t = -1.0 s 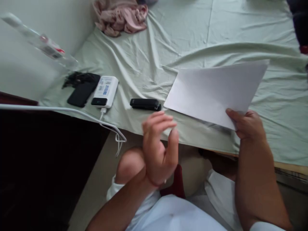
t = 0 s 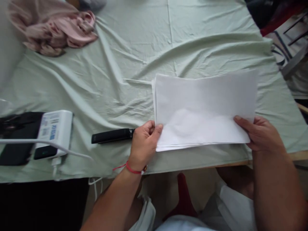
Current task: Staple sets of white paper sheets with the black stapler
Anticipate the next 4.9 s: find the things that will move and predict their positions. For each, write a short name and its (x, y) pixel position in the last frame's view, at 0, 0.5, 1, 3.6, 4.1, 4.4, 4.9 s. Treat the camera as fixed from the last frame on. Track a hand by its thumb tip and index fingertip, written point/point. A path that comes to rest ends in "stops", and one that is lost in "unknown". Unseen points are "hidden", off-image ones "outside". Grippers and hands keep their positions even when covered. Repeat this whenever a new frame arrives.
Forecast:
stack of white paper sheets: (205, 111) (209, 109) (214, 105) (219, 83) (205, 104) (202, 124) (206, 96)
left hand: (167, 124)/(162, 132) (167, 122)/(157, 134) (166, 120)/(158, 131) (169, 135)/(163, 129) (161, 124)/(160, 121) (161, 126)/(158, 123) (163, 126)/(157, 117)
right hand: (231, 118)/(233, 117) (233, 116)/(236, 115) (235, 115)/(240, 113) (233, 119)/(241, 109) unknown

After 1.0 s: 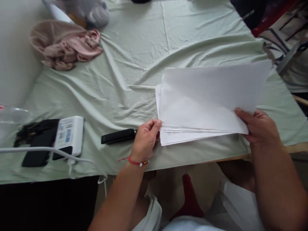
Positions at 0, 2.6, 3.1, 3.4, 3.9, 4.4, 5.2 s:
stack of white paper sheets: (209, 103) (211, 83) (201, 103) (199, 121) (201, 95) (205, 96) (195, 104)
left hand: (166, 118)/(160, 130) (169, 132)/(165, 127) (162, 123)/(161, 121) (162, 125)/(159, 123) (164, 125)/(159, 117) (164, 124)/(160, 118) (162, 128)/(162, 128)

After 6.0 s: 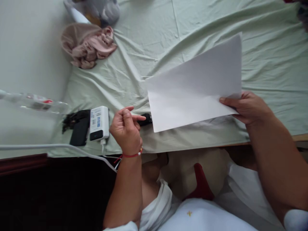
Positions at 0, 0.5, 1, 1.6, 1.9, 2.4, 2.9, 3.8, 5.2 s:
stack of white paper sheets: (196, 89) (188, 93) (189, 91) (189, 91) (193, 90) (208, 79) (211, 83) (217, 79) (216, 108)
black stapler: (143, 119) (143, 119) (140, 122) (141, 123) (133, 123) stops
left hand: (127, 107)/(134, 109) (132, 111)/(137, 107) (141, 113)/(145, 108) (143, 115)/(144, 108) (136, 110)/(135, 109) (152, 109)/(153, 108) (168, 108)/(163, 122) (173, 108)/(166, 118) (172, 116)/(165, 103)
right hand: (218, 101)/(220, 98) (209, 103)/(212, 102) (208, 101)/(211, 102) (208, 99)/(210, 100) (214, 99)/(218, 100) (229, 94)/(236, 92) (236, 93)/(241, 92) (239, 91)/(245, 90) unknown

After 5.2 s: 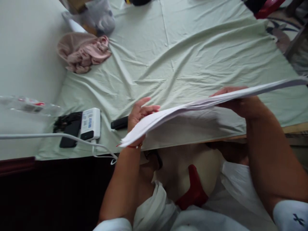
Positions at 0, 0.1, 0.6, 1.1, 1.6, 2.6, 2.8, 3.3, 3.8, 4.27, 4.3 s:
stack of white paper sheets: (197, 106) (199, 96) (195, 84) (193, 83) (197, 69) (189, 76) (177, 79) (177, 89) (173, 94) stops
left hand: (158, 115)/(152, 102) (160, 115)/(155, 107) (163, 116)/(156, 106) (161, 109)/(157, 108) (164, 111)/(163, 112) (159, 113)/(152, 123) (154, 115)/(148, 126) (150, 123)/(148, 129) (150, 125)/(147, 135) (139, 129)/(140, 135) (136, 128)/(138, 134)

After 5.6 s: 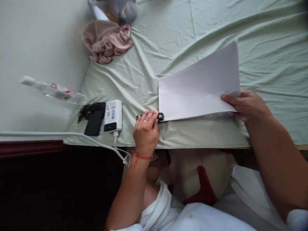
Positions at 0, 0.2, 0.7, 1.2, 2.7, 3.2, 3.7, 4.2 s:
stack of white paper sheets: (201, 89) (201, 88) (217, 92) (222, 98) (231, 93) (218, 88) (232, 76) (237, 74)
left hand: (156, 119)/(160, 113) (157, 118)/(159, 112) (168, 120)/(167, 116) (187, 112)/(180, 121) (190, 113)/(184, 111) (196, 107)/(189, 109) (190, 99)/(181, 110) (193, 98)/(181, 110)
right hand: (218, 98)/(223, 97) (219, 98)/(224, 98) (240, 103)/(246, 100) (255, 100)/(255, 101) (251, 103)/(261, 99) (264, 88)/(262, 91) (267, 85)/(272, 89) (268, 83)/(276, 91)

